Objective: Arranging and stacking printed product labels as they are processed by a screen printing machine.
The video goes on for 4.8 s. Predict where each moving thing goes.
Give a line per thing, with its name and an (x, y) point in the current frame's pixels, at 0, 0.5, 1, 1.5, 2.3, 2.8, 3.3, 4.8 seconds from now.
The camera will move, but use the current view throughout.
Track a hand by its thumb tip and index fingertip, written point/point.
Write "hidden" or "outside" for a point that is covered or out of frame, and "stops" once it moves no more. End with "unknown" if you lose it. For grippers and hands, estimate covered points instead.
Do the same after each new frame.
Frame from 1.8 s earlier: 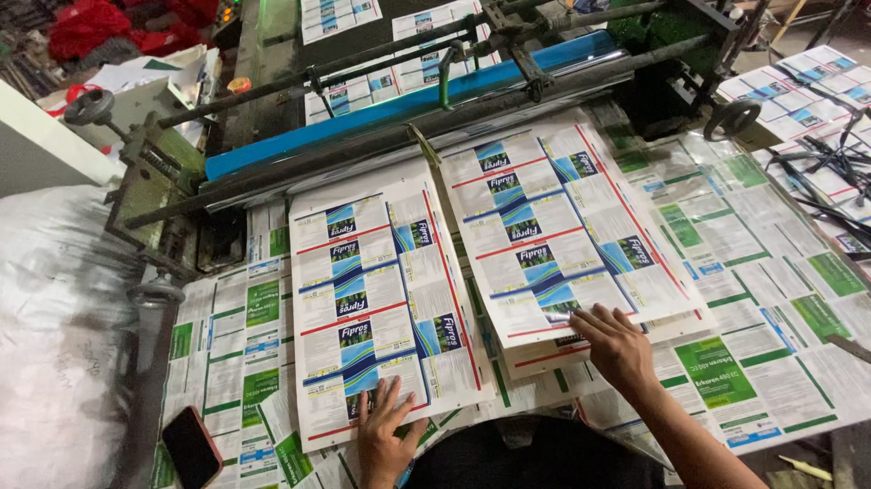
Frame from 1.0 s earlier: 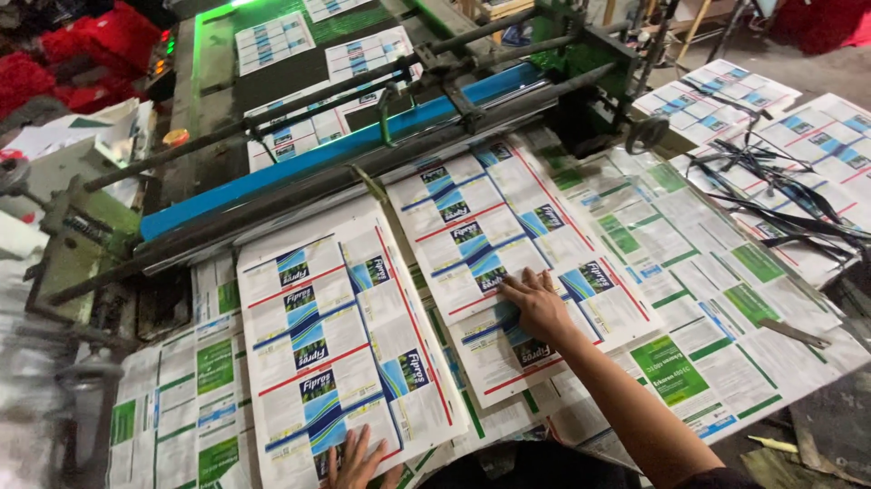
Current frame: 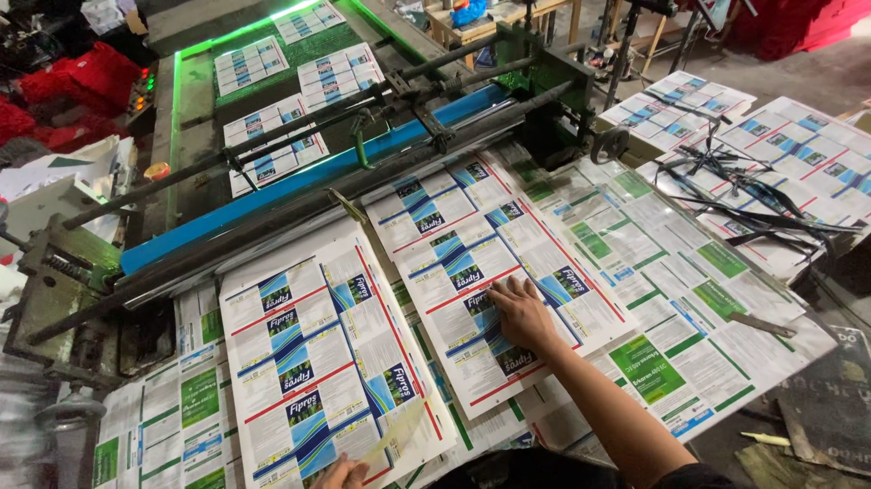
printed label sheet: (324, 364) (313, 361) (294, 351) (263, 332) (242, 155) stops
printed label sheet: (506, 299) (506, 299) (506, 299) (506, 299) (506, 299) (441, 277) (451, 272) (358, 117)
left hand: (368, 460)/(362, 462) (354, 461)/(352, 451) (345, 463)/(355, 447) (324, 398)/(334, 391) (358, 432)/(360, 428) (395, 485)/(371, 466) (384, 478)/(373, 464) unknown
right hand: (498, 304)/(484, 288) (497, 303)/(487, 287) (502, 305)/(490, 287) (499, 303)/(490, 287) (514, 375)/(506, 337) (528, 364)/(515, 356) (542, 359)/(514, 353) (498, 308)/(489, 286)

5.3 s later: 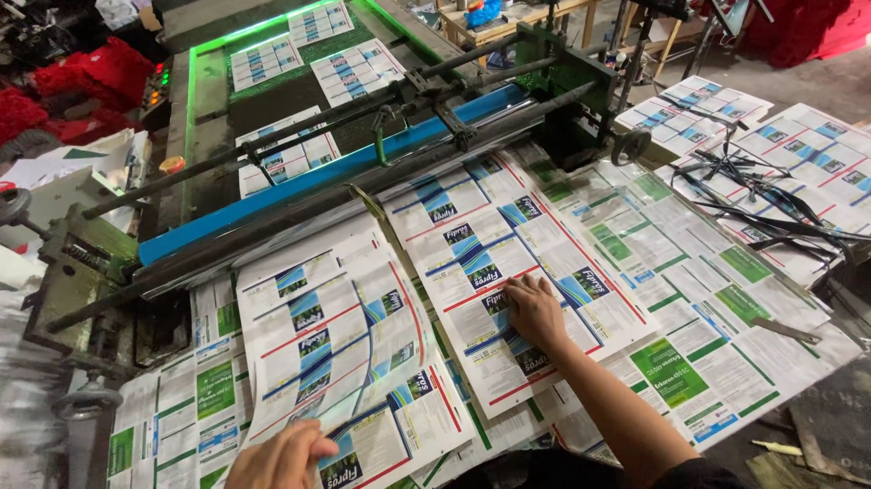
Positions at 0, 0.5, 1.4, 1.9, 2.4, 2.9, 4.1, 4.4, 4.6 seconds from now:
printed label sheet: (333, 340) (330, 332) (324, 318) (329, 309) (264, 154) stops
printed label sheet: (524, 299) (524, 299) (524, 299) (524, 299) (524, 299) (524, 299) (524, 279) (514, 265) (500, 274)
right hand: (509, 302)/(504, 286) (513, 304)/(509, 293) (513, 300)/(510, 290) (512, 304)/(508, 294) (509, 313)/(504, 296) (532, 404)/(512, 362) (542, 364)/(542, 367) (560, 345)/(548, 341) (564, 364)/(542, 360)

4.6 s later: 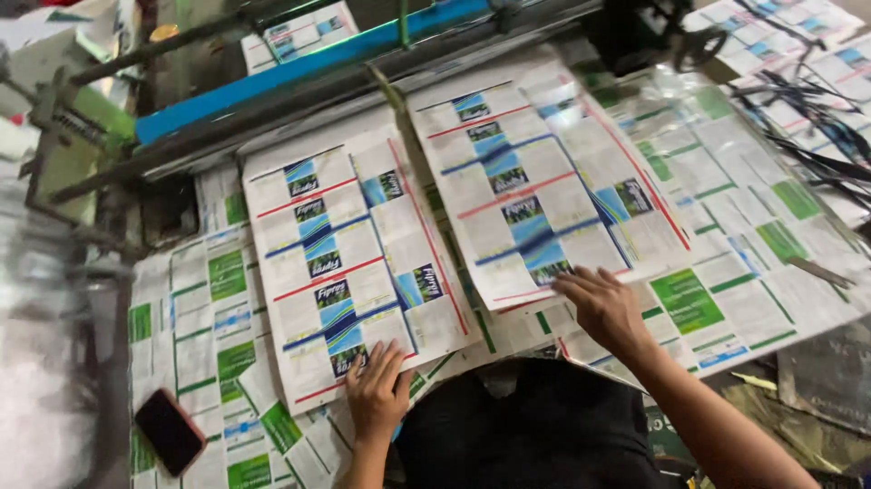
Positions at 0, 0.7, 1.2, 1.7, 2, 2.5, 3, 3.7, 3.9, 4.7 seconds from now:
printed label sheet: (544, 183) (511, 165) (485, 148) outside stops
printed label sheet: (351, 265) (351, 265) (351, 265) (331, 295) (290, 268) (319, 253) (312, 221) (290, 23) stops
printed label sheet: hidden (518, 211) (518, 211) (518, 211) (518, 211) (518, 211) (518, 211) (518, 211) (518, 211) (540, 193)
left hand: (409, 367)/(400, 349) (413, 381)/(404, 363) (418, 380)/(408, 363) (398, 355)/(387, 345) (364, 329)/(359, 318) (378, 335)/(383, 327) (358, 282)/(364, 272) (409, 369)/(401, 351) (417, 400)/(405, 362) (404, 376)/(398, 355)
right hand: (579, 288)/(556, 282) (552, 273)/(534, 247) (545, 224)/(519, 200) (534, 197)/(517, 185) (547, 223)/(532, 209) (535, 222)/(520, 207) (535, 227)/(520, 208) (559, 298)/(544, 269) (566, 315)/(554, 284) (579, 295)/(559, 286)

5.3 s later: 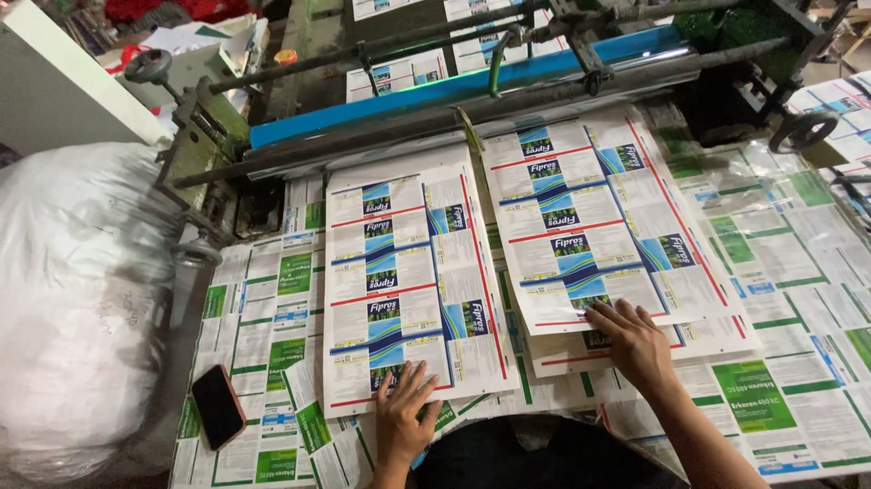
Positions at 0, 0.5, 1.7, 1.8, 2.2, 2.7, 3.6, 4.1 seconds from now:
printed label sheet: (599, 217) (587, 194) (560, 139) stops
printed label sheet: (408, 285) (408, 285) (407, 280) (412, 275) (405, 242) (405, 230) (402, 70) (402, 70)
printed label sheet: (653, 346) (653, 346) (653, 346) (653, 346) (653, 346) (653, 346) (653, 346) (670, 243)
left hand: (438, 398)/(435, 377) (434, 402)/(431, 379) (410, 378)/(421, 370) (412, 378)/(425, 371) (403, 343)/(415, 335) (412, 313)/(418, 304) (441, 384)/(442, 367) (441, 384)/(439, 374)
right hand: (612, 333)/(589, 307) (589, 282)/(567, 262) (592, 269)/(591, 255) (592, 268)/(590, 255) (592, 269)/(594, 258) (595, 278)/(596, 266) (620, 387)/(607, 357) (618, 333)/(623, 340)

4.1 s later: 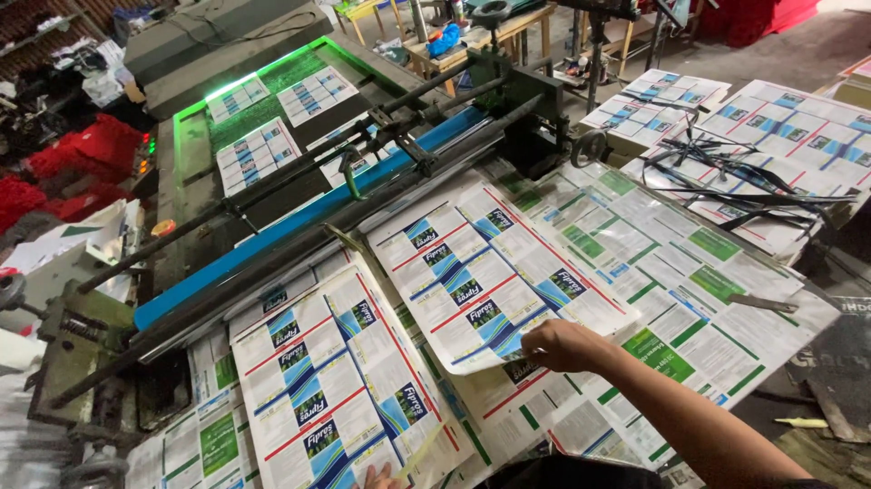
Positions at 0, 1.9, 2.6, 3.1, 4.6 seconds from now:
printed label sheet: (490, 272) (453, 245) (412, 221) stops
printed label sheet: (340, 387) (340, 387) (315, 402) (305, 367) (215, 193)
left hand: (413, 476)/(409, 467) outside/(408, 486) (346, 473)/(357, 449) (367, 442)/(374, 425) (394, 483)/(391, 461)
right hand: (523, 352)/(530, 356) (498, 322)/(482, 306) (489, 321)/(483, 310) (485, 314)/(482, 306) (535, 406)/(502, 361)

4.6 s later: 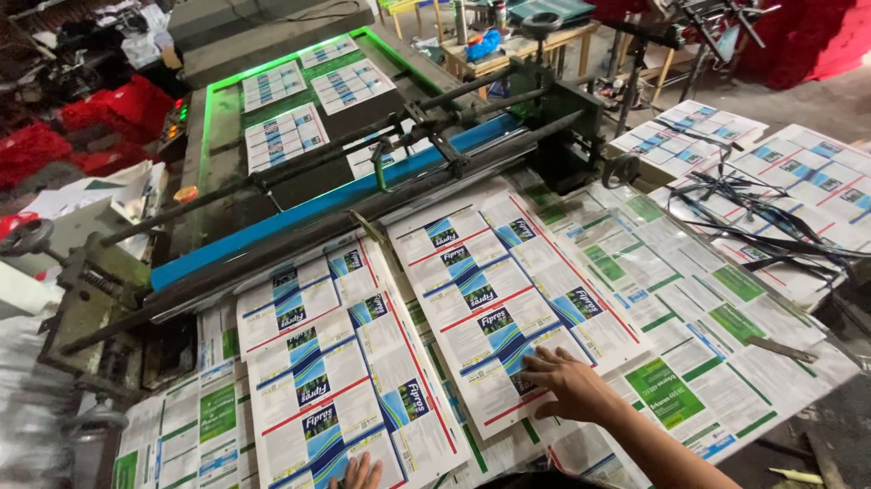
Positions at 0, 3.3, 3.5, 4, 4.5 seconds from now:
printed label sheet: (354, 401) (315, 377) (304, 358) (317, 356) (326, 326)
left hand: (384, 481)/(383, 458) (351, 460)/(337, 446) (348, 471)/(358, 444) (357, 452)/(366, 431) (344, 398)/(353, 381)
right hand: (542, 421)/(514, 372) (605, 187)/(650, 130) (604, 241)/(631, 197) (583, 384)/(584, 349) (549, 417)/(532, 381)

